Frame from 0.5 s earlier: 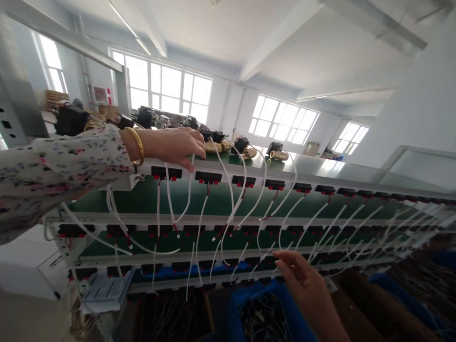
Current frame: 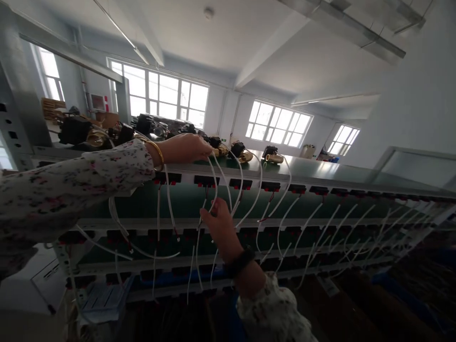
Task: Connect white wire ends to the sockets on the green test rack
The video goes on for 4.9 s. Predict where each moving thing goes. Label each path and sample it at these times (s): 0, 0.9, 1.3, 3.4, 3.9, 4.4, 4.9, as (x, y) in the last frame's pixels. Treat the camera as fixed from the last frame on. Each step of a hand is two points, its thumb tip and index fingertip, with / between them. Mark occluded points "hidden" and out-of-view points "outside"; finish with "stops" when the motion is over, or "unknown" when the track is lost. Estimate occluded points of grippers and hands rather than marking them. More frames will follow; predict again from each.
white valve cable: (214, 181) (246, 195) (195, 69) hidden hidden (184, 162) (176, 163)
white socket lead wire: (199, 228) (227, 245) (224, 243) hidden hidden (192, 210) (197, 209)
left hand: (207, 158)/(207, 158) (235, 193)/(231, 193) (211, 84)/(211, 89) unknown
right hand: (202, 209)/(210, 200) (227, 282)/(226, 275) (229, 279)/(229, 273) unknown

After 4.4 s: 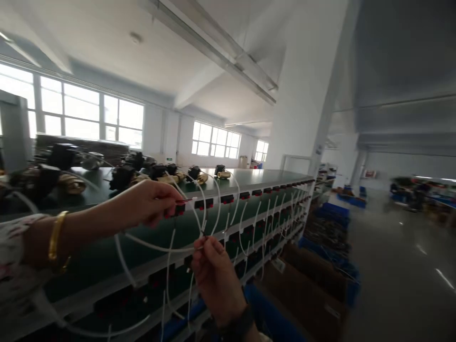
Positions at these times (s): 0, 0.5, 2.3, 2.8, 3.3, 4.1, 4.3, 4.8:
white valve cable: (153, 199) (140, 203) hidden hidden (108, 219) (125, 228) (127, 230) (125, 234)
white socket lead wire: (160, 248) (157, 248) hidden hidden hidden (166, 288) (169, 287) (171, 286)
right hand: (207, 242)/(207, 242) (195, 228)/(197, 227) unknown

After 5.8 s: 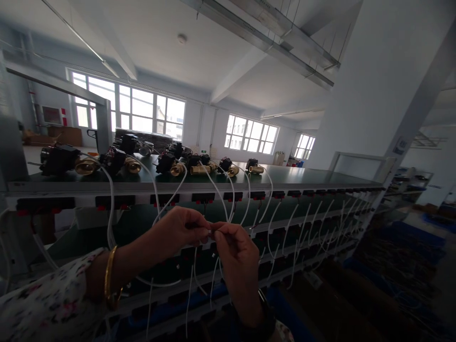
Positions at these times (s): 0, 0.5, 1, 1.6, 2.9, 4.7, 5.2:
white valve cable: (224, 207) (224, 207) (224, 207) (224, 207) (224, 207) (224, 207) (228, 217)
white socket lead wire: (195, 261) (197, 258) (199, 259) (201, 262) (203, 267) hidden hidden
left hand: (209, 233)/(211, 235) (212, 234)/(213, 240) (209, 232)/(215, 238) (213, 235)/(216, 239) (210, 242)/(217, 247) unknown
right hand: (216, 232)/(215, 232) (219, 234)/(219, 236) (220, 236)/(219, 237) (225, 233)/(222, 235) (220, 246)/(219, 253) unknown

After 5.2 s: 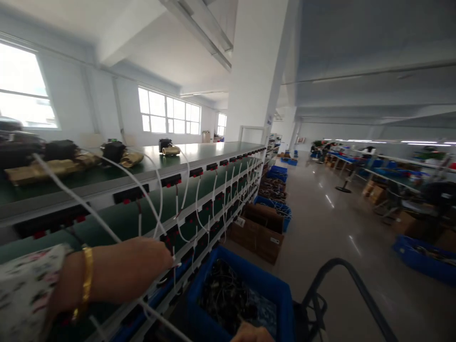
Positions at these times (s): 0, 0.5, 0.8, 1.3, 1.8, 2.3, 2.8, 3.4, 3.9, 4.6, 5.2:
white valve cable: (110, 233) (91, 227) (93, 224) (87, 231) (91, 235) (94, 240) (98, 255) (98, 247) (98, 250) (97, 247) (92, 251)
white socket lead wire: hidden (173, 319) (150, 340) (150, 304) (148, 298) (159, 300) (157, 308) (116, 293) (118, 302) (122, 295) (116, 301)
left hand: (145, 272)/(163, 280) (183, 241)/(204, 222) (202, 237)/(205, 226) (194, 240)/(188, 245) (194, 235)/(186, 246) (190, 243)/(194, 236) (178, 255)/(179, 254) (190, 274)/(191, 271) (186, 268)/(186, 269) (183, 272)/(185, 272) (177, 274)/(179, 274)

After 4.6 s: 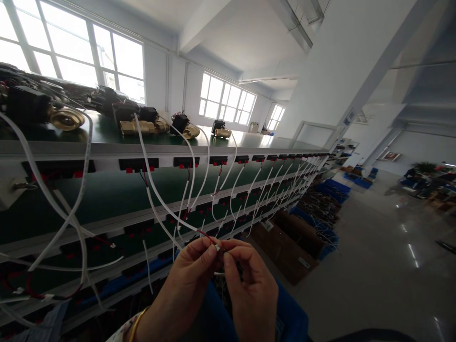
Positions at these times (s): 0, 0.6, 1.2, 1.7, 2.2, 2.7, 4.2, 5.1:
white valve cable: (157, 195) (152, 196) (145, 200) (143, 200) (144, 200) (144, 200) (133, 205) (137, 167)
white socket lead wire: (171, 237) (166, 240) (162, 245) (161, 244) (157, 246) (158, 245) (155, 236) (136, 247)
left hand: (220, 246)/(220, 247) (215, 245)/(215, 245) (212, 250)/(208, 257) (210, 255)/(209, 255) (208, 259)/(208, 259) (204, 261)/(204, 265) (199, 265)/(203, 266) (107, 230)/(116, 211)
right hand: (227, 257)/(224, 260) (221, 256)/(219, 260) (219, 262)/(216, 267) (217, 261)/(214, 264) (213, 267)/(209, 270) (211, 272)/(209, 276) (208, 273)/(201, 276) (215, 233)/(213, 235)

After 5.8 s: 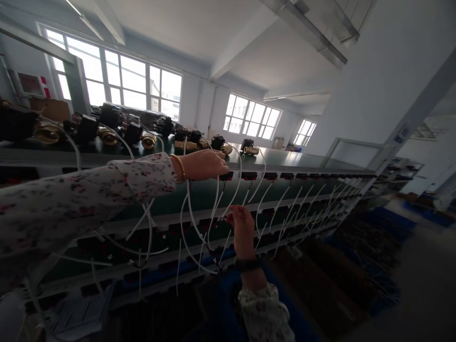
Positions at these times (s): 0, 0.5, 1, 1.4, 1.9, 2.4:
white socket lead wire: (228, 233) (238, 233) (267, 279) (291, 267) (247, 240) (244, 238)
left hand: (221, 173)/(220, 181) (209, 246)/(210, 245) (249, 228)/(250, 237) (255, 217)/(249, 231) (268, 230)/(268, 225) (268, 219)/(256, 222)
right hand: (230, 206)/(228, 205) (244, 254)/(239, 257) (298, 330)/(294, 330) (375, 310)/(377, 310) (272, 229)/(268, 236) (263, 225)/(267, 220)

